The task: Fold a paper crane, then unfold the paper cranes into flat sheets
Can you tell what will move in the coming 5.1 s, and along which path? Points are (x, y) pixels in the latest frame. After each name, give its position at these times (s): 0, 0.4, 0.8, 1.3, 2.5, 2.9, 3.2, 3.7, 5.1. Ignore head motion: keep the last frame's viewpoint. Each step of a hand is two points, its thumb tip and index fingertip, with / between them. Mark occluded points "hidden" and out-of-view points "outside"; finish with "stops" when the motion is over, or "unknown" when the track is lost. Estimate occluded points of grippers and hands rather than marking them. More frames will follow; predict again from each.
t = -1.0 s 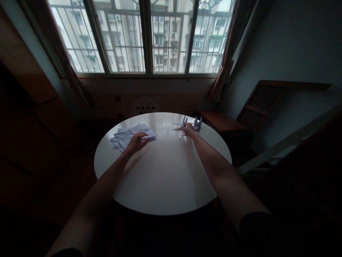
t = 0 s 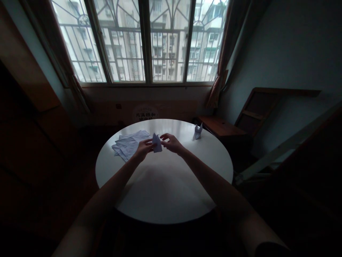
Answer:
white paper crane: (157, 143) (158, 144) (160, 145) (162, 142) (162, 145) (161, 144) (148, 141) (154, 145) (160, 149)
left hand: (158, 144)/(155, 140) (160, 146)/(159, 145) (161, 147)/(158, 146) (160, 147)/(159, 147) (159, 148)/(160, 149) (157, 145)/(160, 146) (150, 138)/(151, 137) (154, 141)/(153, 140) (160, 147)/(154, 143)
right hand: (161, 143)/(159, 141) (158, 153)/(158, 151) (157, 155)/(161, 151) (162, 148)/(164, 145) (166, 144)/(167, 135) (167, 141)/(166, 137) (166, 142)/(164, 142) (153, 165)/(153, 167) (159, 149)/(162, 147)

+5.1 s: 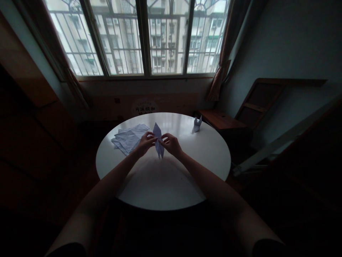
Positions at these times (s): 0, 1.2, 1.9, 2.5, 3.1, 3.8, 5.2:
white paper crane: (159, 141) (160, 139) (163, 138) (165, 136) (162, 136) (165, 137) (166, 136)
left hand: (158, 139)/(153, 135) (156, 140)/(156, 131) (159, 139)/(158, 138) (162, 143)/(159, 129) (157, 134)/(157, 129) (161, 138)/(156, 138) (155, 132)/(153, 134)
right hand: (158, 141)/(161, 139) (161, 136)/(163, 137) (165, 134)/(165, 135) stops

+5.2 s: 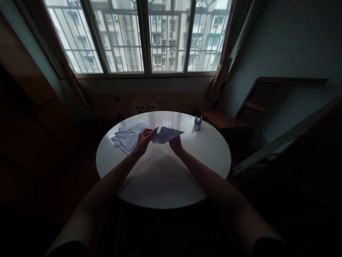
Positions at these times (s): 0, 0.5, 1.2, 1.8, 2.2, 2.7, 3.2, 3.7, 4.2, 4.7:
white paper crane: (166, 135) (167, 133) (167, 133) (165, 133) (163, 135) (165, 134) (160, 141) (161, 134) (140, 136) (141, 136)
left hand: (156, 131)/(153, 133) (156, 131)/(156, 132) (159, 133)/(152, 130) (153, 129)/(151, 129) (150, 129)/(150, 129) (150, 131)/(148, 129) (144, 132)/(144, 128) (150, 132)/(148, 134) (129, 132)/(125, 126) (147, 141)/(143, 135)
right hand: (166, 134)/(167, 133) (167, 136)/(168, 136) (168, 135)/(168, 134) (172, 134)/(172, 133) (175, 130)/(178, 127) (179, 126)/(181, 123) (171, 131)/(170, 127) (170, 132)/(171, 126) (172, 135)/(170, 134) (185, 130)/(187, 127)

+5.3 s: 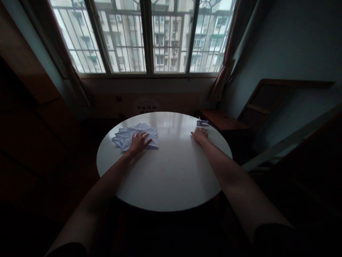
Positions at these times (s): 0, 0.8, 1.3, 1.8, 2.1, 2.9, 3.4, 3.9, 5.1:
white paper crane: (202, 125) (152, 128) (156, 130) (161, 134) (161, 135) (159, 136) (160, 136) (158, 137) (146, 139)
left hand: (151, 140)/(150, 135) (152, 128)/(157, 128) (152, 129)/(151, 130) (159, 137)/(155, 134) (159, 137)/(157, 137) (159, 137)/(156, 137) (158, 137)/(157, 136) (156, 134)/(156, 135) (145, 128)/(144, 130)
right hand: (192, 132)/(196, 130) (162, 133)/(161, 136) (162, 138)/(161, 137) (162, 136)/(162, 134) (162, 136)/(163, 134) (159, 140)/(161, 137) (160, 138)/(163, 133) (158, 141)/(160, 138) (158, 142)/(159, 144)

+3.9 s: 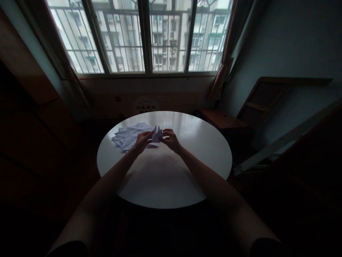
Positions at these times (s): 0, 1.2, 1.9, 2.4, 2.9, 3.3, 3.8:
white paper crane: (157, 135) (146, 137) (150, 142) (153, 143) (160, 136) stops
left hand: (155, 132)/(155, 134) (144, 127)/(144, 129) (152, 131)/(145, 128) (155, 131)/(149, 134) (159, 137)/(157, 137) stops

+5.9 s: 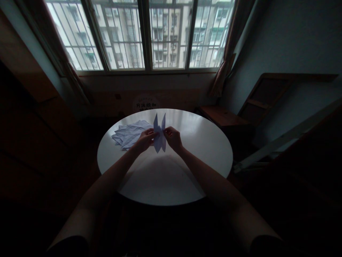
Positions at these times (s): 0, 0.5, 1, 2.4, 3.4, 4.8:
white paper crane: (160, 135) (158, 133) (158, 133) (158, 134) (157, 129) (152, 125)
left hand: (158, 133)/(157, 131) (156, 132)/(154, 129) (157, 133)/(155, 129) (153, 128)/(153, 130) (149, 124)/(149, 126) (142, 123)/(143, 124)
right hand: (164, 131)/(163, 133) (168, 127)/(170, 128) (162, 128)/(168, 126) (163, 130)/(163, 128) (166, 127)/(170, 128) (172, 122)/(169, 126)

